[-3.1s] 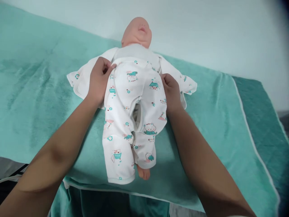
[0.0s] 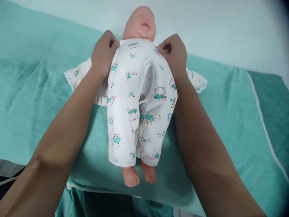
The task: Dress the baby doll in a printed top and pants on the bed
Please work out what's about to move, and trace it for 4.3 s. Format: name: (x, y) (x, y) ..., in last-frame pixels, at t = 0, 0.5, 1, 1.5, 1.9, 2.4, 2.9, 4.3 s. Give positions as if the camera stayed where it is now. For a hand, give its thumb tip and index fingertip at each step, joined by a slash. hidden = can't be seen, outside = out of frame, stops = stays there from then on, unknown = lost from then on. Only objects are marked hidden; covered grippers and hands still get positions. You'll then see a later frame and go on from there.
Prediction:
white printed baby pants: (139, 98) (139, 98) (137, 99) (137, 104) (137, 110) (136, 115) (136, 114) (141, 111)
right hand: (157, 50)/(162, 49) (157, 53)/(150, 48) (160, 91)/(165, 69) (147, 175)/(142, 178) (131, 176)/(130, 173) (134, 189)/(128, 200) (149, 191)/(138, 196) (161, 177)/(161, 182)

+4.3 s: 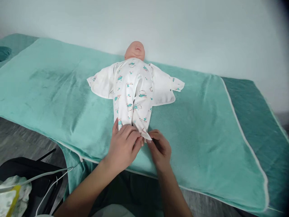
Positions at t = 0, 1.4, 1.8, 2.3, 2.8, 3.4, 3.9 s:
white printed baby pants: (133, 96) (133, 102) (132, 102) (131, 101) (133, 104) stops
left hand: (139, 137)/(140, 139) (125, 134)/(130, 132) (127, 87)/(123, 87) (118, 83)/(118, 87) (117, 78)/(120, 74) (122, 66)/(121, 69) (119, 63)/(118, 66)
right hand: (146, 139)/(145, 139) (150, 145)/(148, 151) (141, 69)/(143, 69) (130, 58)/(135, 59) (143, 64)/(143, 63) (147, 76)/(147, 75) (147, 67)/(149, 70)

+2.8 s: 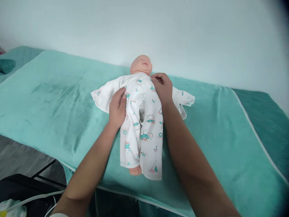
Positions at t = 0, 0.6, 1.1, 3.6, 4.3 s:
white printed baby top: (106, 95) (106, 95) (106, 95) (106, 95) (145, 106)
left hand: (125, 95)/(127, 89) (129, 80)/(127, 82) (125, 76)/(123, 79) (121, 116)/(122, 120) (109, 121)/(115, 123)
right hand: (151, 77)/(151, 77) (155, 89)/(154, 89) (155, 80)/(157, 83) unknown

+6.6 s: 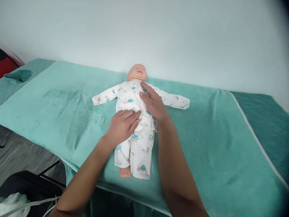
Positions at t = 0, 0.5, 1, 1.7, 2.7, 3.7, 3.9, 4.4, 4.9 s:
left hand: (140, 120)/(141, 113) (120, 120)/(122, 123) (119, 107)/(121, 112) (138, 80)/(139, 84) (137, 80)/(139, 79) (136, 83)/(136, 79) (134, 85)/(135, 84) (136, 94)/(138, 93) (140, 90)/(140, 91)
right hand: (140, 92)/(139, 83) (132, 97)/(132, 97) (139, 93)/(141, 92) (141, 82)/(144, 86) (140, 81)/(140, 81) (135, 93)/(137, 82) (137, 98)/(138, 93) (141, 93)/(144, 96) (141, 92)/(143, 92)

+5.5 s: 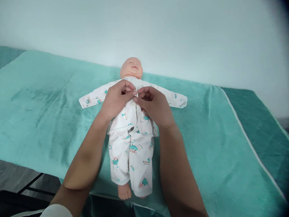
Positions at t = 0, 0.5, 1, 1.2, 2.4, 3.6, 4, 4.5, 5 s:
left hand: (136, 92)/(135, 91) (135, 94)/(134, 90) (135, 94)/(132, 91) (135, 95)/(130, 92) (135, 106)/(131, 107) (137, 107)/(130, 103) (137, 108)/(129, 104) (133, 112)/(132, 109) (127, 89)/(132, 89)
right hand: (133, 99)/(137, 95) (134, 102)/(136, 94) (132, 101)/(135, 92) (132, 101)/(134, 91) (132, 100)/(140, 108) (131, 114)/(136, 106) (130, 108)/(137, 104) (132, 105)/(138, 103) (141, 93)/(145, 95)

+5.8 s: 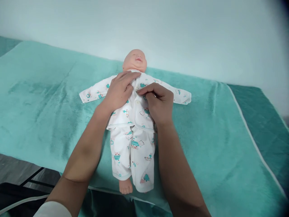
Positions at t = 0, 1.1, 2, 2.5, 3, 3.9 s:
white printed baby top: (134, 101) (134, 101) (134, 101) (134, 101) (136, 100) (142, 97)
left hand: (130, 84)/(142, 76) (132, 82)/(140, 74) (131, 83)/(139, 74) (125, 88)/(129, 79) (88, 100)/(88, 89) (80, 100)/(80, 85)
right hand: (149, 94)/(139, 94) (137, 81)/(134, 75) (138, 83)/(136, 76) (142, 86)/(141, 77) (163, 99)/(166, 94) (188, 97)/(191, 95)

